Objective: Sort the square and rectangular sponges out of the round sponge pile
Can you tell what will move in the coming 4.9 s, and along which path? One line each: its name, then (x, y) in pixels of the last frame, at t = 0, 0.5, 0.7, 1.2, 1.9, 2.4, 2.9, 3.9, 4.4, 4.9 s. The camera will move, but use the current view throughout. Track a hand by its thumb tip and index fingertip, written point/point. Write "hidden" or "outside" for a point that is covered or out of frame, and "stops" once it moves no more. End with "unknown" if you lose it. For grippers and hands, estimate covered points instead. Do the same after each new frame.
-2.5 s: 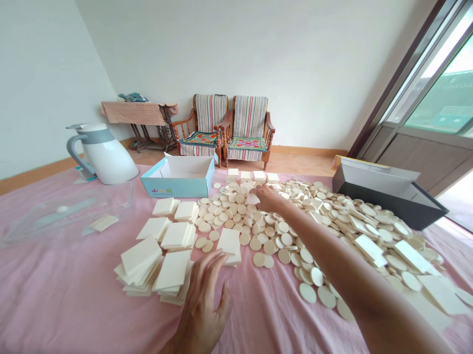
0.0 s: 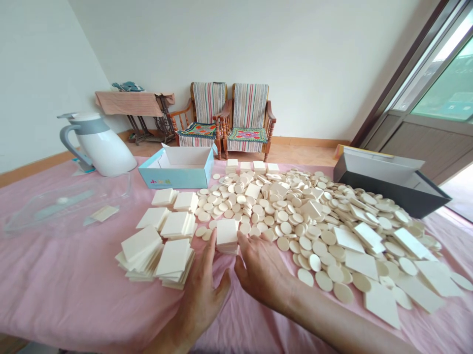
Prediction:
cream square sponge: hidden hidden hidden hidden hidden (306, 190) (271, 200) (274, 197) (274, 203) (241, 219)
left hand: (223, 266)/(214, 231) (221, 265)/(212, 231) (222, 263)/(212, 231) (222, 265)/(212, 232) (223, 276)/(221, 249) (239, 284)/(242, 255) (242, 284)/(239, 252) unknown
right hand: (243, 258)/(238, 247) (226, 250)/(221, 210) (226, 250)/(220, 212) (221, 256)/(220, 212) (288, 190)/(285, 189) (296, 190)/(310, 188) (277, 200)/(271, 193) (283, 205)/(265, 192) (282, 215)/(265, 201) (236, 231)/(243, 216)

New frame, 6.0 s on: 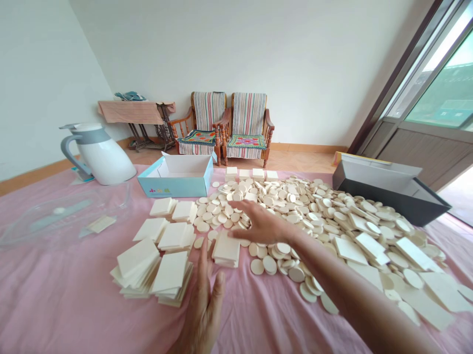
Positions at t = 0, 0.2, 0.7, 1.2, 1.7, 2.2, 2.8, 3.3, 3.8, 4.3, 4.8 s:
cream square sponge: (250, 198) (249, 198) (250, 201) (225, 239) stops
left hand: (227, 277)/(224, 258) (229, 276)/(226, 258) (225, 274)/(218, 248) (222, 271)/(219, 255) (214, 272)/(204, 245) (220, 266)/(204, 239) (215, 256)/(209, 233) (221, 258)/(220, 242) (221, 267)/(213, 248) (222, 271)/(215, 244) (224, 272)/(220, 250)
right hand: (231, 234)/(228, 205) (253, 204)/(248, 195) (252, 210)/(252, 196) (226, 254)/(225, 231) (260, 266)/(244, 256) (254, 265)/(247, 225) (233, 262)/(235, 219) (230, 258)/(233, 220) (254, 263)/(248, 252) (249, 266)/(245, 256) (246, 264)/(243, 258)

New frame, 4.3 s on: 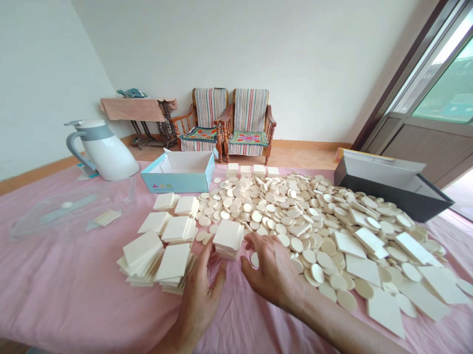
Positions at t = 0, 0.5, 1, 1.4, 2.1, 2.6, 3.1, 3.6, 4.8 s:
bunch of small cream square sponges: hidden hidden hidden hidden (224, 184) (236, 195) (270, 185) (268, 202) (290, 201)
small cream square sponge: hidden hidden hidden hidden hidden hidden hidden (224, 191) (243, 182)
left hand: (222, 262)/(215, 237) (224, 263)/(221, 242) (219, 266)/(214, 238) (216, 271)/(200, 241) (208, 272)/(196, 243) (205, 202)/(212, 186) (217, 206)/(232, 201) (220, 200)/(224, 193) (235, 193)/(237, 186)
right hand: (248, 258)/(244, 248) (246, 256)/(243, 250) (255, 249)/(249, 243) (251, 187)/(238, 177) (229, 188)/(229, 185) (242, 195)/(241, 195) (277, 194)/(273, 192) (274, 210)/(264, 203) (300, 204)/(279, 196)

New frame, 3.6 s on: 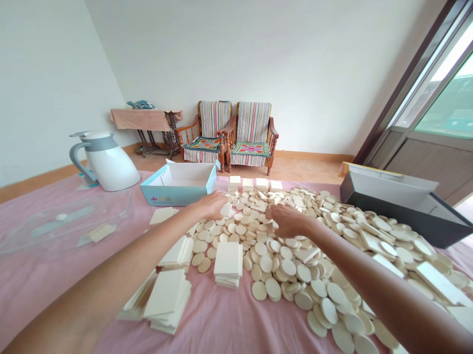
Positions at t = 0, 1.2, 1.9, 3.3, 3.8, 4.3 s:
bunch of small cream square sponges: (272, 220) (296, 219) (291, 215) (267, 207) (286, 205) (294, 203)
small cream square sponge: (226, 208) (244, 200) (239, 214) (239, 195) (235, 180) (236, 179)
left hand: (221, 217)/(226, 209) (237, 210)/(239, 201) (242, 211)/(236, 211) (250, 197)/(248, 201) (246, 196)/(245, 192) (250, 225)/(263, 222)
right hand: (279, 230)/(268, 221) (307, 224)/(284, 213) (286, 217)/(296, 216) (258, 217)/(261, 198) (279, 213)/(283, 196) (284, 210)/(288, 194)

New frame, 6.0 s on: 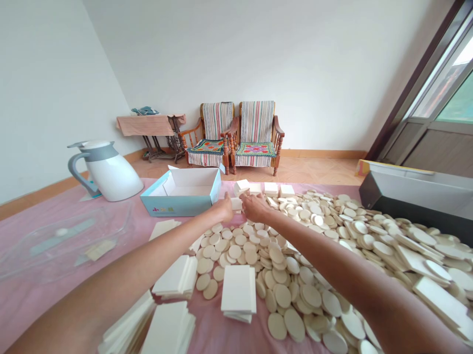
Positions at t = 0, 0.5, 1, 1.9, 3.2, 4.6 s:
bunch of small cream square sponges: hidden hidden (279, 208) (280, 202) (283, 209) (301, 200)
left hand: (236, 213)/(233, 207) (235, 210)/(239, 198) (253, 217)/(256, 213) (266, 202)/(274, 199) (274, 214)/(281, 206) (305, 196)/(303, 202)
right hand: (247, 208)/(243, 202) (259, 203)/(253, 200) (298, 233)/(293, 237) (343, 237)/(331, 236) (338, 242)/(328, 242) (285, 212)/(288, 184)

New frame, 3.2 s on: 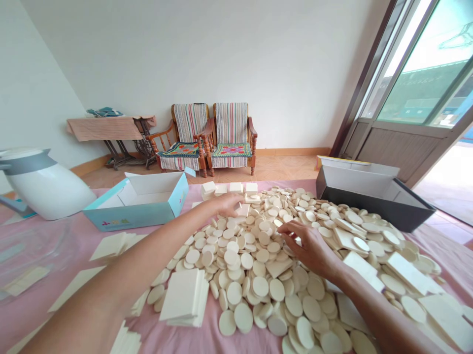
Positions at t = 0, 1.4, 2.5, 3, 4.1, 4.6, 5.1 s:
bunch of small cream square sponges: (242, 209) (243, 200) (235, 220) (231, 207) (205, 214) (193, 199) (192, 204)
left hand: (236, 215)/(244, 206) (249, 196)/(253, 201) (210, 193)/(211, 202) (232, 201)/(233, 208) (219, 209)/(221, 208) unknown
right hand: (285, 235)/(278, 236) (237, 213)/(239, 186) (248, 224)/(231, 220) (237, 218)/(228, 204) (212, 226)/(209, 208) (196, 211)/(201, 196) (211, 200)/(211, 199)

